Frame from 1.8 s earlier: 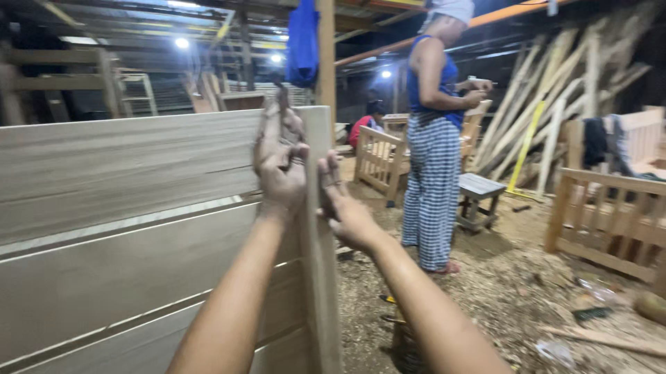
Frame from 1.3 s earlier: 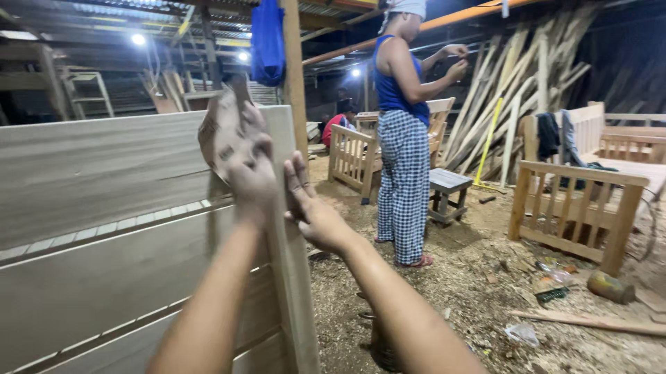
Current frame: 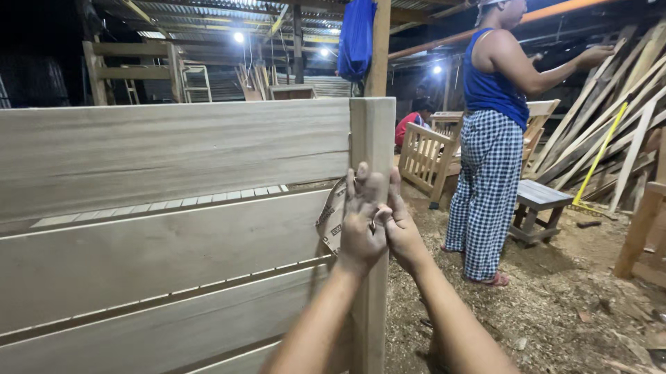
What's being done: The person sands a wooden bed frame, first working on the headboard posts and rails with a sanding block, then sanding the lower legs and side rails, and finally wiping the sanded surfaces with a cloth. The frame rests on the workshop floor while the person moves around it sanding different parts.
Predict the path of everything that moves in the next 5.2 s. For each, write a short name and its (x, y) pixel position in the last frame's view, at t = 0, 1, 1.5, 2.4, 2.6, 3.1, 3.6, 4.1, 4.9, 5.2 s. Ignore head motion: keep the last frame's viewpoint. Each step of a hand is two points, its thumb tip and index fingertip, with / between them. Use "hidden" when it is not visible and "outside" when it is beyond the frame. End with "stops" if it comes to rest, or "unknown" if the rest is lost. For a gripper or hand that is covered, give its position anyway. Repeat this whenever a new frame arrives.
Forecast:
folded sandpaper sheet: (337, 213) (339, 70) (338, 90) (349, 266) (349, 220) (351, 304) (366, 326) (353, 316) (325, 352) (349, 311)
left hand: (383, 206)/(373, 174) (375, 85)/(378, 63) (372, 135)/(384, 125) (376, 270)/(376, 253) (368, 250)/(371, 236) (370, 315)/(367, 297) (377, 345)/(373, 330) (371, 340)/(361, 308) (351, 370)/(339, 347) (373, 329)/(368, 320)
right hand: (375, 214)/(394, 176) (384, 211)/(381, 192) (385, 227)/(382, 209) (382, 266)/(382, 244) (382, 268)/(381, 244) (378, 305)/(379, 281) (379, 323)/(379, 297) (390, 335)/(382, 316) (383, 355)/(378, 339) (383, 339)/(374, 341)

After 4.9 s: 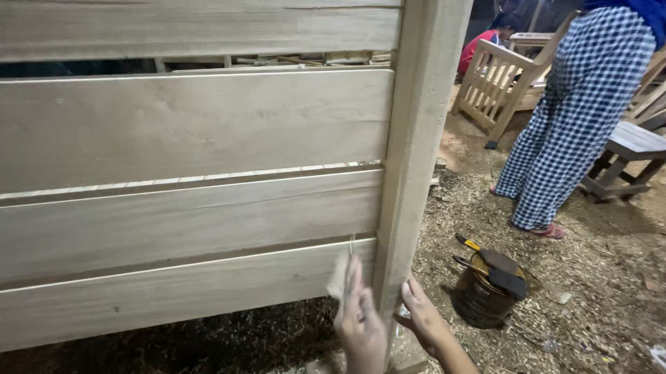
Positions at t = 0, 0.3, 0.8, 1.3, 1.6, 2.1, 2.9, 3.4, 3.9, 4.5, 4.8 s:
folded sandpaper sheet: (344, 268) (374, 234) (140, 198) (279, 278) (230, 282) (200, 272) (257, 256) (313, 242) (306, 242) (233, 250) (229, 252)
left hand: (369, 289)/(359, 266) (397, 254)/(394, 246) (180, 207)/(140, 185) (272, 287)/(285, 287) (226, 308)/(256, 287) (203, 282)/(207, 280) (258, 271)/(265, 268) (314, 259)/(317, 264) (324, 253)/(354, 246) (234, 262)/(269, 258) (247, 268)/(264, 260)
right hand: (405, 281)/(402, 266) (407, 266)/(398, 268) (380, 223)/(377, 200) (397, 266)/(395, 252) (400, 258)/(396, 254) (390, 255)/(393, 256) (386, 260)/(389, 262) (385, 256)/(389, 261) (386, 254)/(391, 259) (351, 265)/(362, 250) (322, 261)/(321, 242)

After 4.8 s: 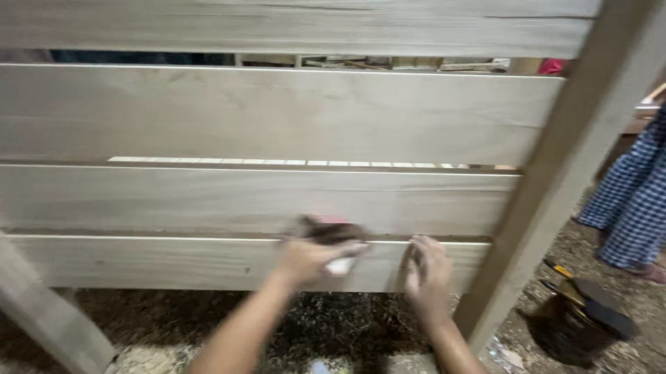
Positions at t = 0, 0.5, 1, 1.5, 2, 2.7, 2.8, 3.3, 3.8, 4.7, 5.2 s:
folded sandpaper sheet: (329, 237) (156, 243) (245, 244) (248, 246) (155, 234) (38, 248) (27, 268) (41, 242) (38, 246) (152, 245) (144, 245)
left hand: (343, 255)/(362, 249) (182, 260)/(183, 255) (245, 246)/(247, 247) (251, 247)/(256, 257) (157, 252)/(163, 236) (52, 253)/(43, 245) (36, 250)/(24, 244) (74, 244)/(63, 238) (73, 243)/(66, 239) (183, 233)/(163, 226) (168, 232)/(152, 226)
right hand: (413, 260)/(415, 241) (346, 247)/(351, 230) (309, 245)/(307, 226) (294, 243)/(291, 225) (249, 233)/(239, 216) (204, 242)/(192, 228) (201, 243)/(180, 229) (206, 252)/(203, 244) (203, 249)/(190, 237) (295, 253)/(278, 233) (334, 235)/(322, 211)

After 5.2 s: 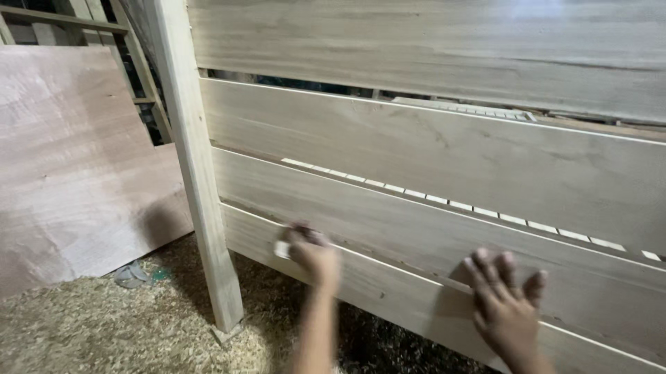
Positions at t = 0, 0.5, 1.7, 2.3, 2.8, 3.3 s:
folded sandpaper sheet: (295, 238) (315, 238) (242, 166) (292, 180) (272, 177) (369, 197)
left hand: (315, 233)/(303, 224) (325, 234)/(310, 214) (258, 150)/(248, 143) (320, 170)/(305, 167) (287, 161)/(282, 157) (386, 182)/(357, 177)
right hand: (471, 290)/(466, 260) (417, 245)/(412, 211) (347, 207)/(337, 177) (445, 250)/(444, 221) (450, 243)/(450, 209) (448, 242)/(449, 207)

